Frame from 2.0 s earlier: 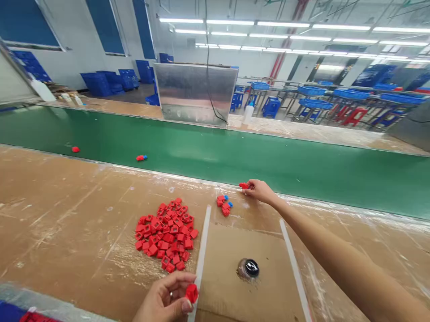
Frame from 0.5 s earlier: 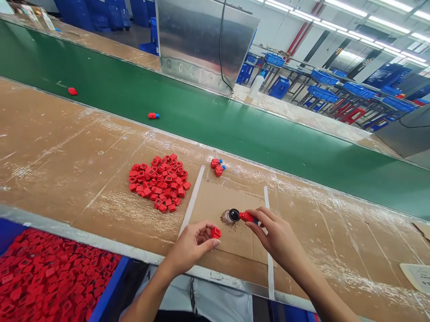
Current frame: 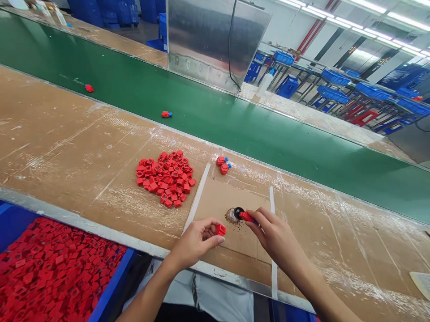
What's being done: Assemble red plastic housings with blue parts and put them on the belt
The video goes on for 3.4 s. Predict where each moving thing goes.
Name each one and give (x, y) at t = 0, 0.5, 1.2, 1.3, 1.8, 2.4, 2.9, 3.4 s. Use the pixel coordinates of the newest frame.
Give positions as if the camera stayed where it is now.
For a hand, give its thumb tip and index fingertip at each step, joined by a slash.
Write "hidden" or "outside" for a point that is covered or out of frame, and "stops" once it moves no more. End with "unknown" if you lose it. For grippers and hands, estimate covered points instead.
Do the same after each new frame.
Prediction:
red and blue plastic part: (246, 216) (246, 216) (248, 215) (251, 213) (249, 210) (240, 228) (233, 233) (232, 238)
left hand: (224, 238)/(225, 232) (225, 238)/(226, 232) (225, 238)/(225, 232) (225, 238)/(226, 232) (224, 238)/(226, 233) (226, 241)/(228, 232) (226, 241)/(230, 234) (226, 240)/(231, 238)
right hand: (249, 219)/(246, 216) (248, 220)/(245, 216) (250, 219)/(246, 215) (252, 216)/(248, 212) (250, 211)/(246, 209) (244, 233)/(240, 225) (236, 239)/(233, 231) (233, 243)/(228, 233)

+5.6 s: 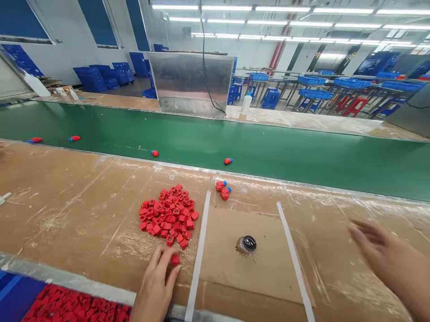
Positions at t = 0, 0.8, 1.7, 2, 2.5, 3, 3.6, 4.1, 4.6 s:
red square plastic housing: (175, 259) (191, 274) (234, 265) (235, 270) (235, 271) (234, 271) (235, 275) (236, 278) (234, 283)
red and blue plastic part: (228, 161) (257, 179) (278, 252) (265, 253) (255, 256) (256, 254) (251, 269) (239, 283) (239, 288)
left hand: (178, 261)/(179, 252) (186, 277)/(198, 268) (240, 275)/(239, 267) (242, 280)/(240, 274) (241, 281)/(240, 275) (240, 280)/(240, 275) (240, 285)/(241, 273) (242, 289)/(243, 279) (237, 291)/(244, 290)
right hand: (320, 208)/(316, 206) (254, 181)/(257, 178) (281, 250)/(274, 240) (268, 248)/(261, 241) (260, 251)/(253, 245) (262, 249)/(255, 242) (263, 264)/(255, 252) (250, 280)/(241, 267) (248, 287)/(236, 279)

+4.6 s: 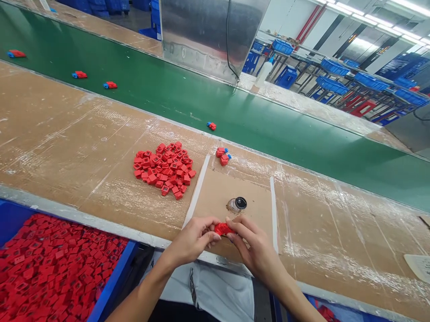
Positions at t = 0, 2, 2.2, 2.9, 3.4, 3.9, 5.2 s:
red square plastic housing: hidden (182, 206) (180, 207) (186, 214) (209, 217) (215, 216) (217, 222)
red and blue plastic part: (212, 126) hidden (241, 142) (264, 165) (289, 190) (282, 189) (249, 207)
left hand: (220, 235)/(226, 235) (173, 217)/(182, 212) (179, 208)/(183, 200) (189, 215)/(192, 207) (216, 225)/(213, 217) (221, 224)/(219, 217) (225, 228)/(220, 227)
right hand: (232, 232)/(222, 226) (229, 137)/(226, 135) (235, 146)/(236, 143) (272, 170)/(269, 171) (284, 190)/(280, 187) (280, 192)/(275, 185) (250, 209)/(246, 207)

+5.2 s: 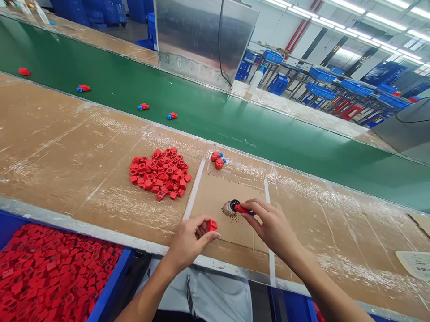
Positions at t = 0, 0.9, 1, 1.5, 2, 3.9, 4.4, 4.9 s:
red square plastic housing: (212, 225) (220, 225) (219, 225) (220, 226) (220, 231) hidden hidden hidden
red and blue plastic part: (242, 209) (248, 202) (249, 203) (236, 220) (231, 228) hidden hidden hidden
red square plastic housing: hidden hidden hidden hidden hidden (171, 196) (176, 204) (182, 212)
red and blue plastic part: (172, 116) (172, 116) (172, 116) (172, 116) (172, 116) (172, 116) (172, 116) (253, 130)
left hand: (220, 232)/(215, 231) (225, 233)/(226, 223) (224, 233)/(225, 221) (226, 236)/(226, 229) (230, 239)/(227, 236) (174, 197)/(174, 197) unknown
right hand: (244, 212)/(240, 210) (251, 206)/(247, 200) (252, 206)/(248, 199) (239, 225)/(234, 216) (234, 233)/(229, 225) unknown

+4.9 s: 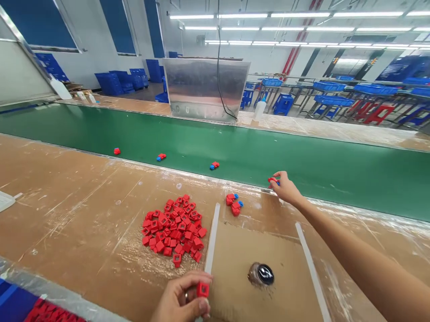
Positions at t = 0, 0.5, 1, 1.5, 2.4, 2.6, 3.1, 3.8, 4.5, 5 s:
red square plastic housing: (203, 290) (248, 301) (246, 311) outside (251, 318) (252, 319) (251, 321) outside hidden hidden
red and blue plastic part: (273, 181) outside outside (282, 316) (291, 318) outside outside outside hidden hidden
left hand: (209, 303)/(211, 286) (260, 318)/(256, 296) outside/(256, 318) outside outside outside outside outside (197, 258)/(196, 249) (204, 261)/(204, 264)
right hand: (270, 180)/(271, 176) (340, 299)/(315, 273) (297, 291)/(288, 275) (285, 292)/(273, 282) (292, 292)/(280, 277) outside/(269, 306) outside/(260, 315) outside unknown

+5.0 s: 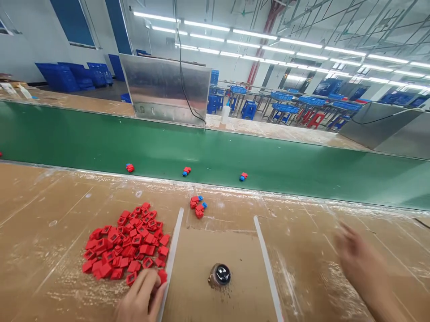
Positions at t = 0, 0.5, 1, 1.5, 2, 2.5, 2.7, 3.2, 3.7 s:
red square plastic housing: (162, 276) (147, 309) (192, 315) (197, 321) (198, 321) outside outside outside outside
red and blue plastic part: (243, 177) (254, 177) (259, 261) (233, 294) (228, 296) (232, 298) (236, 296) outside outside
left hand: (161, 281)/(162, 284) (152, 309)/(156, 311) outside/(195, 299) outside/(205, 310) outside/(205, 314) outside/(206, 315) outside/(208, 317) outside outside
right hand: (291, 204)/(289, 197) (252, 181)/(253, 177) (260, 257)/(251, 246) (237, 288)/(230, 280) (233, 293)/(227, 290) (236, 291)/(230, 283) (242, 290)/(235, 279) outside/(220, 316) outside

